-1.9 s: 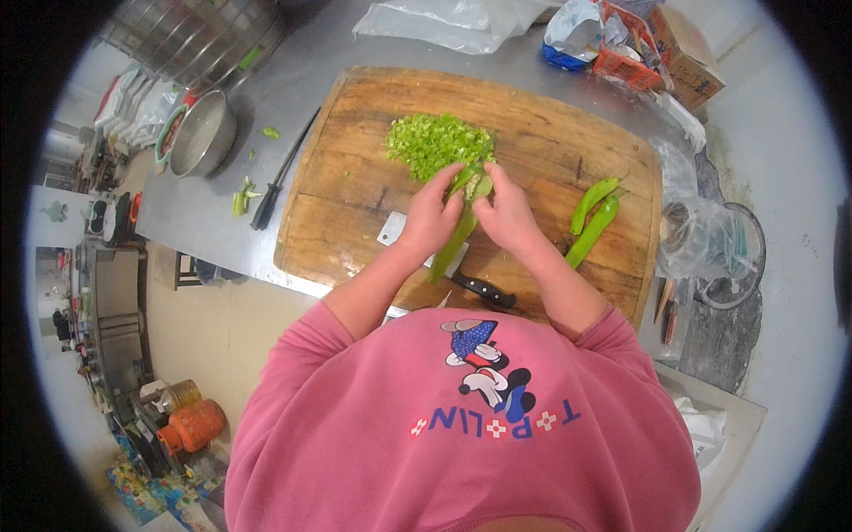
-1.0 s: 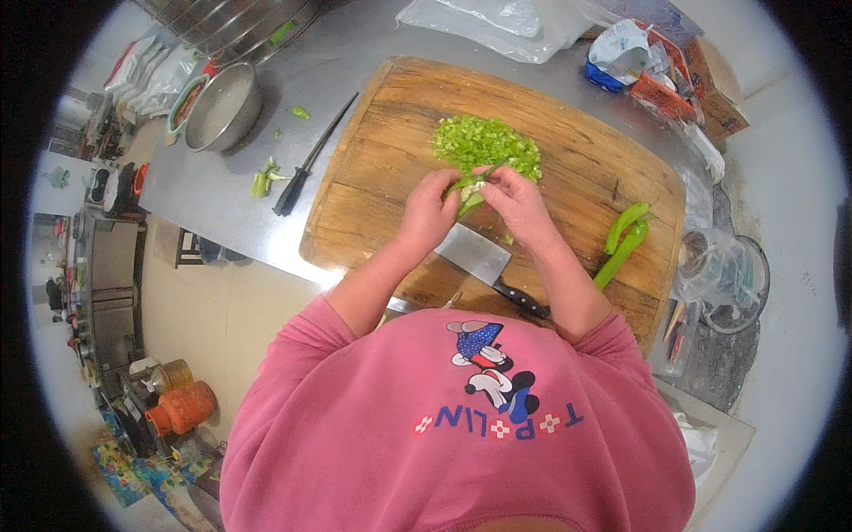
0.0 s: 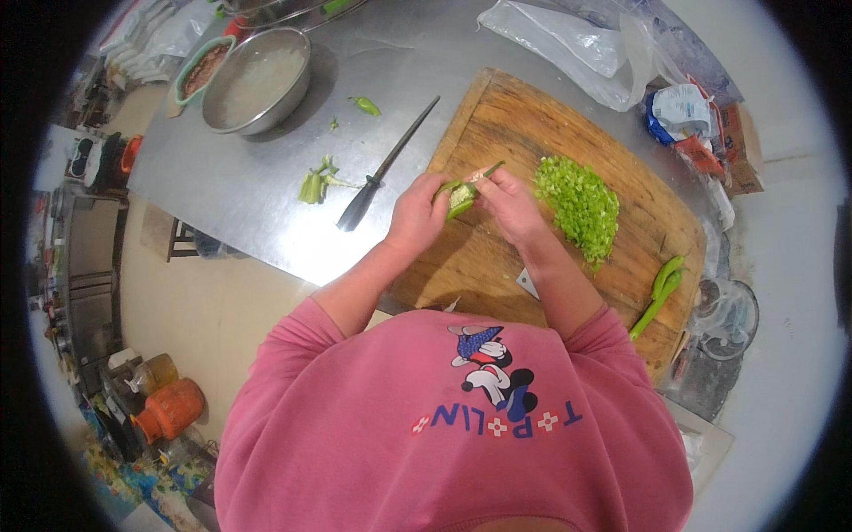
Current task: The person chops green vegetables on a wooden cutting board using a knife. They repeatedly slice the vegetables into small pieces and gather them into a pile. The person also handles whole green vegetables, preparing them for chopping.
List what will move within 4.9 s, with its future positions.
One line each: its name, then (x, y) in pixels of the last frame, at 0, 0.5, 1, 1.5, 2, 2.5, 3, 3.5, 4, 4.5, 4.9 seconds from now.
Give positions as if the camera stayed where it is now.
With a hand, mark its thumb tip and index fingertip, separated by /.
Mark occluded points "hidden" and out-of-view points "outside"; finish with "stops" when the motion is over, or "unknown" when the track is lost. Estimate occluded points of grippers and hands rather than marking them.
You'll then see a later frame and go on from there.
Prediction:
split green pepper: (459, 199) (445, 189) (409, 214) (432, 204) (482, 206) (475, 206) (493, 206) (523, 204) stops
cleaver with black handle: (528, 282) (528, 282) (528, 282) (528, 282) (528, 282) (528, 282) (537, 280) (550, 231) stops
pepper stem and core: (482, 174) (459, 172) (450, 124) (408, 144) stops
left hand: (444, 193)/(448, 182) (433, 188)/(435, 172) (408, 185)/(406, 173) (421, 176)/(419, 166) (478, 220)/(471, 202) (471, 221)/(466, 208) (490, 224)/(479, 209) (511, 219)/(505, 206) (511, 234)/(515, 209) (503, 245)/(523, 228) (503, 235)/(511, 213)
right hand: (477, 177)/(467, 180) (468, 158)/(460, 161) (459, 117)/(451, 113) (435, 201)/(437, 197) (491, 202)/(489, 200) (543, 284)/(547, 258) (576, 318)/(576, 297) (584, 269)/(589, 268) stops

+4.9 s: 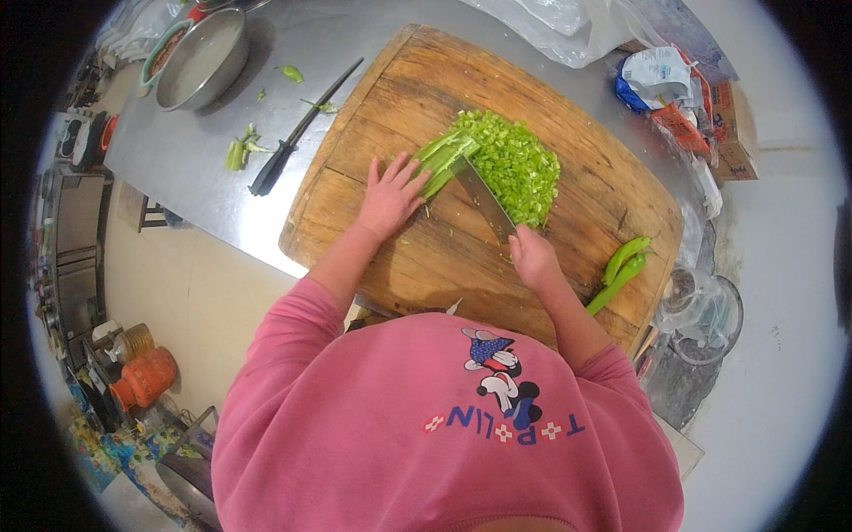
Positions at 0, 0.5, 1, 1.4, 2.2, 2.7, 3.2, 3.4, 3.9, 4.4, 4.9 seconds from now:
split green pepper: (441, 162) (440, 162) (439, 166) (421, 179) (477, 225) (477, 218) (472, 214) (475, 217) (476, 219) (476, 220) (468, 211)
cleaver with black handle: (487, 199) (444, 166) (426, 152) (488, 203) (474, 209) (476, 201) (479, 199) (473, 201) (469, 201) (470, 200) (485, 203)
left hand: (418, 198)/(427, 174) (421, 202)/(427, 179) (417, 200)/(422, 178) (402, 195)/(410, 183) (457, 235)/(468, 222) (459, 226)/(472, 213) (455, 225)/(465, 214) (457, 224)/(465, 215) (454, 226)/(464, 216) (454, 230)/(462, 219) (444, 191)/(452, 172)
right hand: (511, 239)/(519, 239) (481, 203)/(487, 203) (462, 184)/(467, 184) (521, 242)/(529, 242) (516, 244)/(513, 237) (518, 242)/(516, 234) (518, 239)/(515, 232) (513, 242)/(510, 235) (511, 244)/(509, 236) (510, 247)/(508, 239) (507, 247)/(513, 242)

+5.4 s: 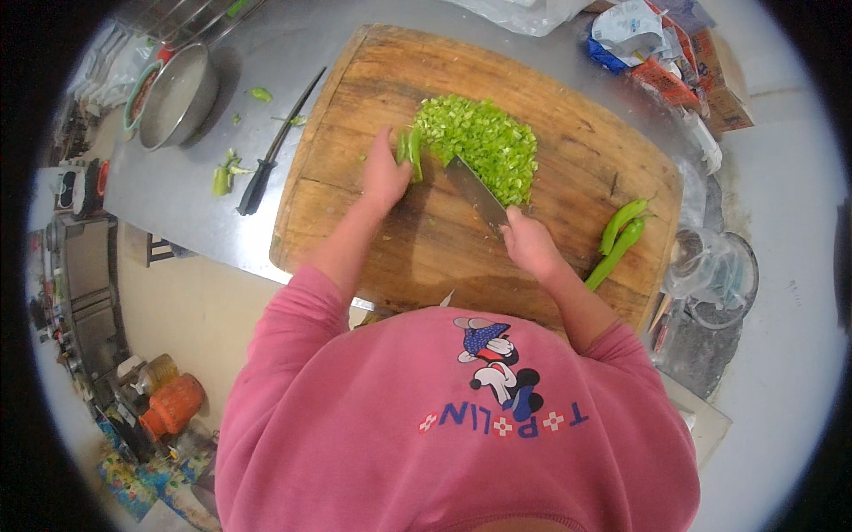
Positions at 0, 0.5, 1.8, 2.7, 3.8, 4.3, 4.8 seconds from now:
split green pepper: (411, 152) (435, 183) (441, 192) (447, 188) (446, 191) (438, 193) (437, 192)
cleaver with black handle: (478, 194) (456, 188) (447, 173) (444, 180) (443, 177) (445, 173) (447, 169)
left hand: (408, 160)/(395, 131) (430, 192)/(419, 172) (429, 213)/(438, 199) (430, 211)/(437, 198) (430, 207)/(434, 196) (428, 213)/(433, 202) (430, 214)/(433, 204)
right hand: (503, 228)/(511, 223) (480, 228)/(488, 223) (483, 211)/(482, 204) (486, 216)/(483, 210) (485, 219)/(483, 211) (483, 214)/(482, 206) (483, 210)/(481, 203)

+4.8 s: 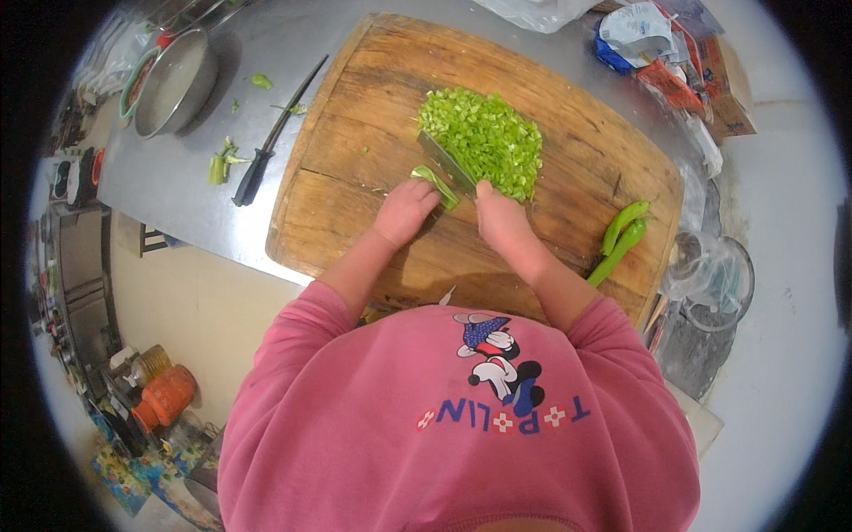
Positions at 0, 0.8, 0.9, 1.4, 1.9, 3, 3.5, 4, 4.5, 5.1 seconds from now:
split green pepper: (439, 186) (459, 185) (459, 185) (436, 186) (443, 177) (459, 183) (458, 183) (456, 184) (456, 189) (450, 195)
cleaver with black handle: (450, 164) (525, 173) (527, 174) (526, 187) (505, 185) (469, 168) (466, 159) (466, 155) (453, 160) (444, 160)
left hand: (431, 209)/(435, 199) (433, 182)/(465, 169) (435, 181)/(465, 168) (423, 212)/(416, 170) (444, 202)/(436, 158) (453, 203)/(453, 170) (452, 201)/(453, 174) (450, 196)/(446, 179) (449, 199)/(446, 185) (446, 203)/(442, 186)
right hand: (486, 206)/(484, 199) (529, 215)/(541, 212) (534, 218)/(546, 215) (532, 227)/(540, 221) (518, 222)/(528, 219) (509, 212)/(507, 203) (504, 209)/(501, 200) (501, 204)/(500, 197) (487, 201)/(487, 195) (476, 201)/(479, 194)

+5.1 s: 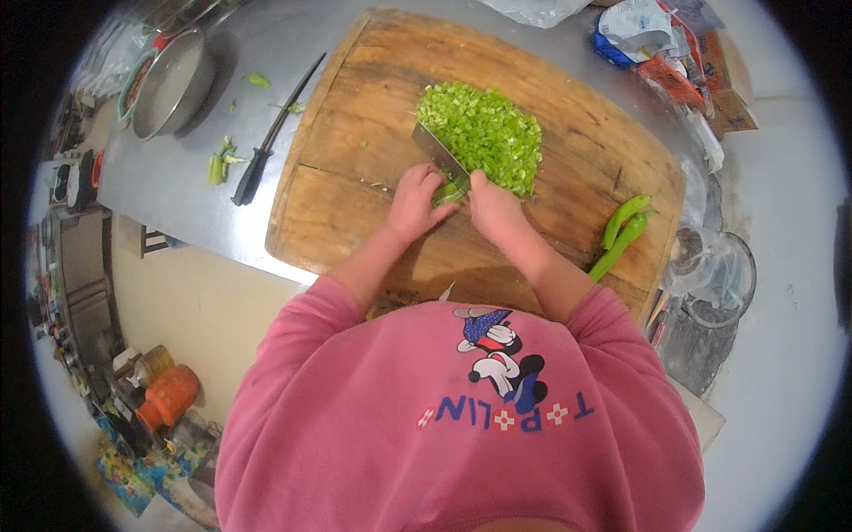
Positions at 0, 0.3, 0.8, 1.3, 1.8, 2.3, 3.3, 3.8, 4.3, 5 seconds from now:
split green pepper: (450, 190) (452, 173) (450, 177) (447, 177) (441, 181) (437, 187) (436, 194) (437, 196) hidden hidden
cleaver with black handle: (443, 156) (460, 147) (454, 159) (456, 157) (452, 156) (450, 149) (426, 162) (424, 166) (401, 201) (485, 195)
left hand: (446, 199)/(441, 182) (453, 188)/(447, 165) (446, 185)/(439, 172) (443, 188)/(437, 173) (437, 192)/(432, 175) (435, 194)/(429, 176) (427, 202)/(425, 191) (427, 200)/(428, 194) (353, 219)/(346, 194) (372, 218)/(373, 200)
right hand: (476, 197)/(479, 189) (489, 184)/(494, 181) (493, 207)/(490, 199) (496, 204)/(493, 196) (485, 201)/(486, 195) (475, 193)/(479, 184) (458, 202)/(461, 194) (461, 210)/(461, 200) (436, 229)/(444, 217) (517, 224)/(525, 218)

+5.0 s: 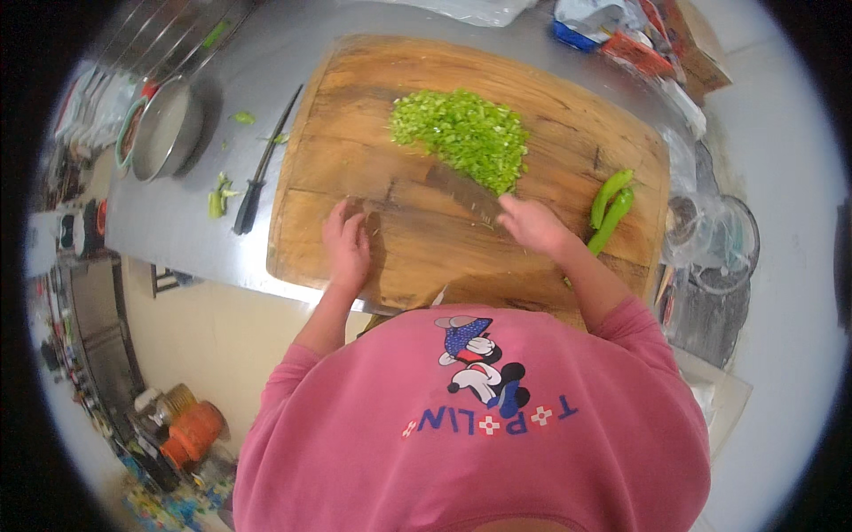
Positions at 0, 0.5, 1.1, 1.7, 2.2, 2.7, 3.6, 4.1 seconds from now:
cleaver with black handle: (467, 194) (460, 223) (467, 225) stops
curved green pepper: (607, 194) (607, 194) (602, 177) (414, 187) (241, 210) (231, 189) (273, 160) (280, 169)
left hand: (363, 231)/(361, 214) (450, 174)/(458, 155) (526, 186)/(527, 172) (425, 185)/(433, 155) (230, 199)/(249, 175) (239, 189)/(245, 171) (274, 180)/(271, 162) (276, 181)/(265, 147)
right hand: (501, 217)/(509, 211) (484, 246)/(486, 238) (589, 202)/(608, 182) (437, 179)/(468, 122) (228, 140)/(238, 132) (227, 183)/(237, 160) (284, 161)/(293, 126) (292, 164)/(297, 130)

